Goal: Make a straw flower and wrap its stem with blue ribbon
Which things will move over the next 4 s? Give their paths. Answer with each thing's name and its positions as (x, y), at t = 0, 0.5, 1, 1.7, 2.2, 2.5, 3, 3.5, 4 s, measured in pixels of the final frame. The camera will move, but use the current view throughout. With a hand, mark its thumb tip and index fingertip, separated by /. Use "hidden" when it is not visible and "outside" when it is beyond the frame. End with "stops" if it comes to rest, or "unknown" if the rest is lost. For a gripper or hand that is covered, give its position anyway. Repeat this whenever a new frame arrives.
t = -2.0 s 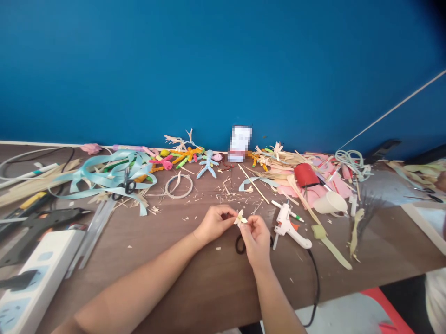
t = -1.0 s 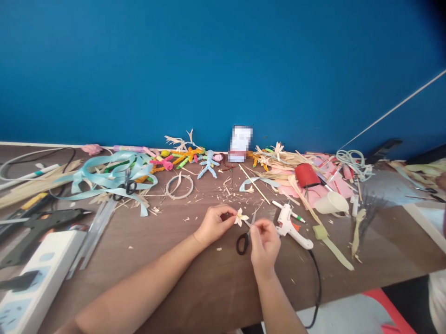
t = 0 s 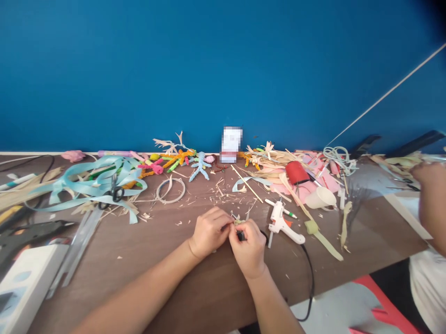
small cream straw flower: (238, 223) (227, 209) (233, 216) (217, 201) (219, 201) (225, 204) (229, 218) (230, 225) (233, 221)
left hand: (230, 222)/(235, 224) (226, 210)/(225, 209) (230, 216)/(231, 216) (222, 206)/(221, 208) (221, 206)/(222, 207) (225, 211)/(226, 211) (230, 224)/(231, 221) (231, 228)/(232, 227) (231, 229)/(235, 228)
right hand: (236, 227)/(235, 234) (238, 227)/(239, 231) (238, 224)/(234, 231) (239, 218)/(237, 217) (223, 209)/(223, 209) (226, 210)/(227, 214) (229, 222)/(232, 221) (230, 226)/(232, 227) (233, 227)/(232, 226)

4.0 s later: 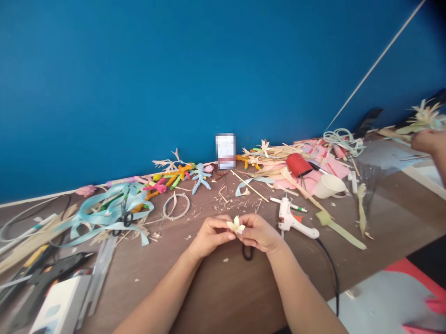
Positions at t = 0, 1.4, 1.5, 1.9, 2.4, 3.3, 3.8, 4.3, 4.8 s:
small cream straw flower: (236, 226) (229, 212) (229, 212) (225, 209) (223, 208) (220, 205) (219, 203) (223, 207) (223, 206)
small cream straw petal strip: hidden hidden hidden hidden hidden hidden hidden (243, 204) (231, 210)
left hand: (236, 235)/(239, 233) (229, 219)/(229, 217) (229, 218)/(229, 216) (227, 216)/(226, 215) (224, 213)/(223, 214) (223, 211)/(224, 214) (222, 209)/(223, 212) (225, 210)/(226, 212) (225, 211)/(227, 212)
right hand: (237, 232)/(237, 232) (231, 218)/(232, 220) (231, 218)/(231, 219) (231, 218)/(226, 215) (229, 219)/(225, 213) (275, 189)/(270, 189) (274, 187)/(275, 190) (249, 203)/(251, 206) (234, 211)/(237, 212)

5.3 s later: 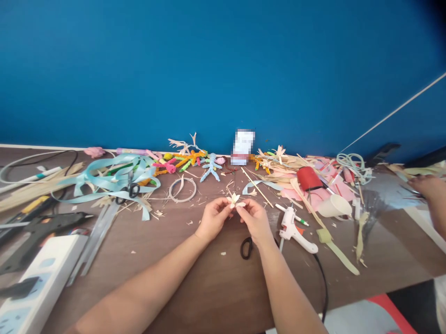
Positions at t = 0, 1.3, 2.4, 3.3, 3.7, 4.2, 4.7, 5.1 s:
right hand: (237, 206)/(238, 207) (235, 206)/(235, 206) (235, 205)/(235, 208) (237, 207)/(237, 205) (237, 208)/(237, 207) (237, 208)/(236, 208) (254, 225)/(254, 212) (298, 238)/(298, 222)

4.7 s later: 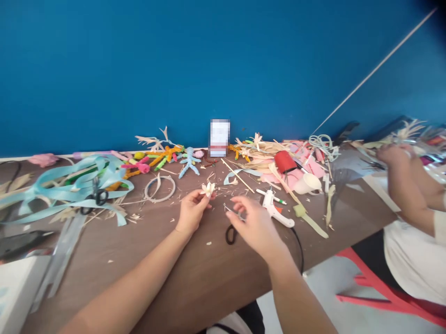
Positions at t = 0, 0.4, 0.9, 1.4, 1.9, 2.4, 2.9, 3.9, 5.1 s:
white hot glue gun: (272, 208) (269, 209) (254, 220) (235, 217) (235, 219) (235, 218) (236, 218) (235, 217) (272, 206)
right hand: (233, 212)/(232, 201) (277, 217)/(276, 203) (246, 228)/(247, 223) (229, 225)/(232, 224) (229, 226)/(241, 231) (230, 226)/(240, 231) (231, 226)/(239, 231) (231, 225)/(236, 227) (278, 215)/(277, 204)

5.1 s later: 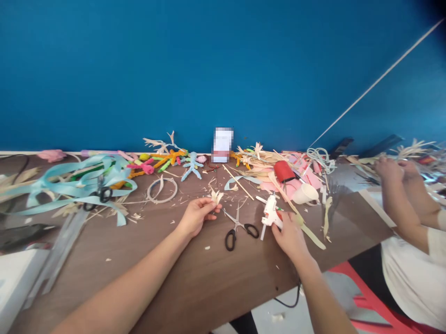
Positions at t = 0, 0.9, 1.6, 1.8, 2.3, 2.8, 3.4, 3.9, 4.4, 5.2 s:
right hand: (277, 223)/(277, 212) (222, 201)/(222, 202) (221, 204)/(220, 205) (222, 205)/(220, 205) (222, 205)/(221, 204) (223, 205)/(222, 203) (224, 206)/(222, 205) (224, 204)/(222, 204) (224, 204)/(222, 205) (222, 205)/(217, 206)

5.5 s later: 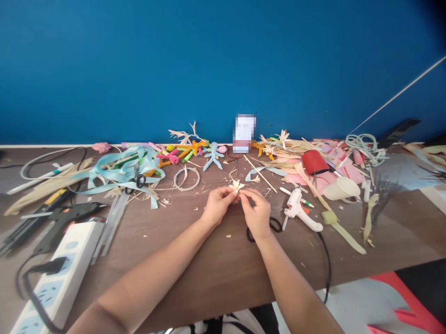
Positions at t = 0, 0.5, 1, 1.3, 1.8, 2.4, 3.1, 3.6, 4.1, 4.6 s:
small cream straw flower: (237, 187) (235, 184) (237, 191) (237, 189) (239, 185) (243, 195) stops
right hand: (244, 195)/(239, 192) (244, 196)/(235, 191) (242, 200)/(236, 196) (246, 199)/(240, 194) (246, 194)/(242, 193) (245, 197)/(244, 199) (246, 197)/(244, 199) (245, 197)/(242, 196) (245, 198)/(242, 198) (245, 198)/(245, 200)

